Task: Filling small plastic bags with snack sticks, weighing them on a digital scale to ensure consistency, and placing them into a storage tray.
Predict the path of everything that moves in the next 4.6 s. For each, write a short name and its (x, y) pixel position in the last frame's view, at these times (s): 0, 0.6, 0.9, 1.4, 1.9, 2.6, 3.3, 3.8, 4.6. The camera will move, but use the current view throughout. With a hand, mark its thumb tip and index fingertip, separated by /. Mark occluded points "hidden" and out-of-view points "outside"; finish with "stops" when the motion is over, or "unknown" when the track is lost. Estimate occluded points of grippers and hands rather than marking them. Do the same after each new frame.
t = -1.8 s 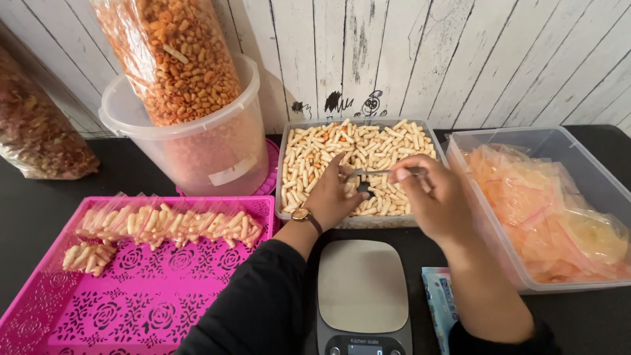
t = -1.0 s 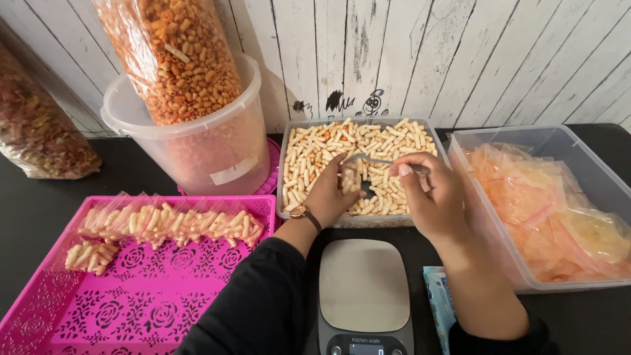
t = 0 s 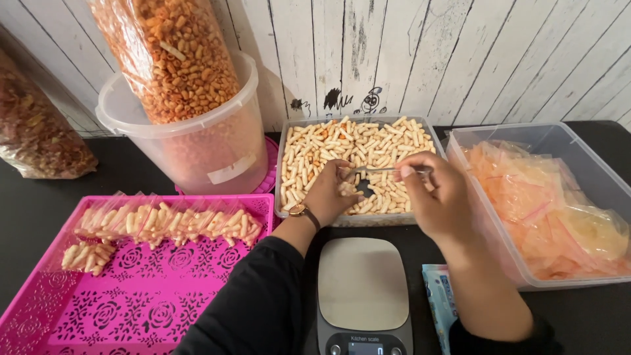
metal spoon: (383, 171) (374, 179) (374, 182) (380, 171) (384, 171) (387, 185) (410, 164) (386, 161) (373, 179)
small clear zip bag of snack sticks: (347, 185) (349, 188) (350, 187) (348, 184) (335, 174) (335, 174) (344, 177) (348, 180) (348, 188)
left hand: (363, 201)/(348, 168) (362, 205)/(352, 171) (361, 204)/(349, 164) (360, 202)/(351, 153) (343, 170)/(318, 140) (340, 182)/(318, 139) (361, 193)/(336, 145) (363, 193)/(336, 147) (359, 201)/(341, 150)
right hand: (407, 167)/(397, 167) (383, 176)/(379, 177) (389, 177)/(382, 178) (398, 165)/(395, 164) (402, 164)/(395, 166) (405, 173)/(396, 177) (445, 153)/(433, 157) (409, 157)/(401, 158) (384, 173)/(383, 174)

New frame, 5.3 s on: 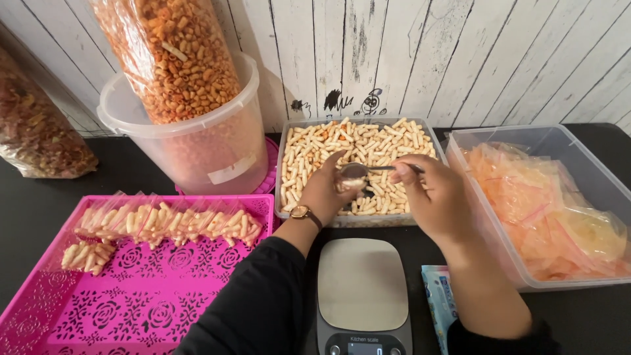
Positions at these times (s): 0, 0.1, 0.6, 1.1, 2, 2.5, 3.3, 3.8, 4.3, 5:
metal spoon: (381, 169) (384, 166) (386, 167) (372, 173) (367, 172) (392, 159) (392, 181) (414, 167) (407, 171) (409, 150)
small clear zip bag of snack sticks: (350, 184) (344, 181) (344, 185) (344, 186) (340, 185) (341, 180) (337, 173) (341, 180) (350, 194) (346, 188)
left hand: (363, 199)/(344, 152) (359, 189)/(341, 156) (358, 191)/(348, 166) (360, 199)/(338, 140) (355, 197)/(338, 166) (352, 196)/(330, 142) (346, 184)/(325, 143) (357, 192)/(350, 160) (364, 212)/(353, 181) (366, 202)/(345, 175)
right hand: (400, 163)/(395, 167) (407, 163)/(401, 167) (409, 162)/(399, 166) (387, 171)/(383, 175) (384, 173)/(375, 175) (421, 154)/(409, 155) (415, 165)/(403, 173) (450, 154)/(437, 161) (444, 147)/(431, 158) (436, 148)/(426, 150)

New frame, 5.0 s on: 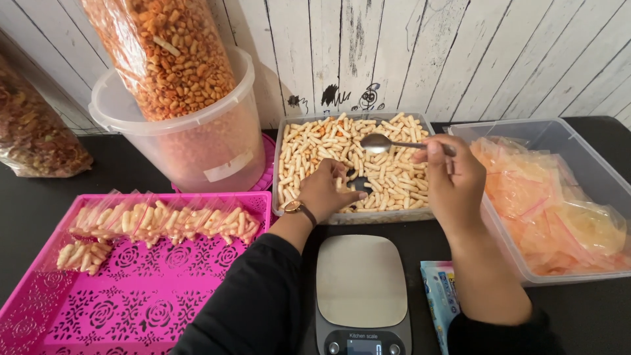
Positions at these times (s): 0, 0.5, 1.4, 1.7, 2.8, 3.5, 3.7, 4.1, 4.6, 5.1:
metal spoon: (406, 145) (378, 174) (405, 156) (407, 174) (394, 182) stops
small clear zip bag of snack sticks: (343, 184) (347, 190) (338, 175) (338, 179) (360, 179) (360, 189) stops
left hand: (364, 198)/(342, 172) (364, 205)/(347, 172) (342, 178)/(341, 166) (341, 172)/(344, 169) (365, 199)/(357, 182) (359, 180)/(360, 173) (362, 184)/(361, 175) (359, 182)/(356, 175) (354, 179)/(352, 173) (350, 181)/(349, 176)
right hand: (434, 143)/(424, 145) (393, 165)/(387, 169) (417, 153)/(415, 152) (429, 162)/(430, 165) (377, 171)/(377, 168) (367, 179)/(368, 171) (367, 182)/(368, 174) (369, 179)/(368, 172) (370, 177)/(370, 170) (378, 183)/(378, 177)

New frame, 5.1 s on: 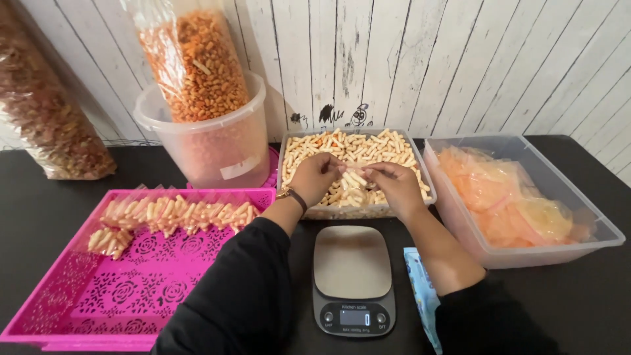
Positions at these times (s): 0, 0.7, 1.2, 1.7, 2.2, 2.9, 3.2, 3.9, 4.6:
small clear zip bag of snack sticks: (352, 180) (352, 249) (351, 252) (351, 252) (350, 251) (314, 218) (236, 221) (130, 231) (124, 235)
left hand: (343, 171)/(342, 168) (339, 234)/(341, 227) (309, 225)/(313, 215) (298, 231)/(302, 221) (335, 236)/(336, 224) (297, 210)/(297, 203) (218, 211)/(218, 205) (109, 231)/(111, 228) (85, 219)/(80, 225)
right hand: (366, 172)/(366, 168) (370, 237)/(366, 229) (407, 228)/(405, 217) (419, 228)/(412, 223) (361, 232)/(366, 228) (318, 206)/(319, 200) (237, 207)/(240, 196) (124, 243)/(119, 242) (139, 245)/(129, 233)

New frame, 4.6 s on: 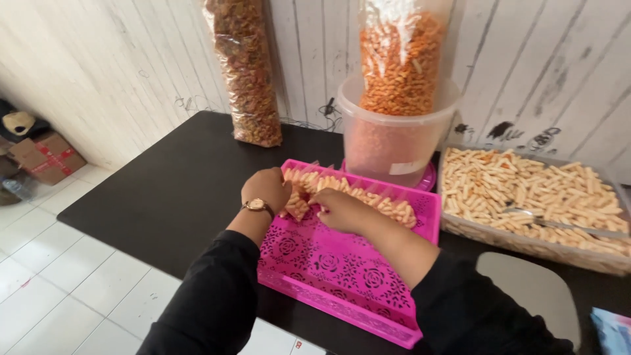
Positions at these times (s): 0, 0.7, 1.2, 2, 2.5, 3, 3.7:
small empty clear zip bag: hidden hidden hidden outside outside outside (522, 212)
left hand: (288, 182)/(279, 185) (558, 210)/(536, 205) outside outside outside outside (515, 197)/(513, 196)
right hand: (321, 216)/(311, 203) outside outside outside outside outside (549, 207)/(549, 200)

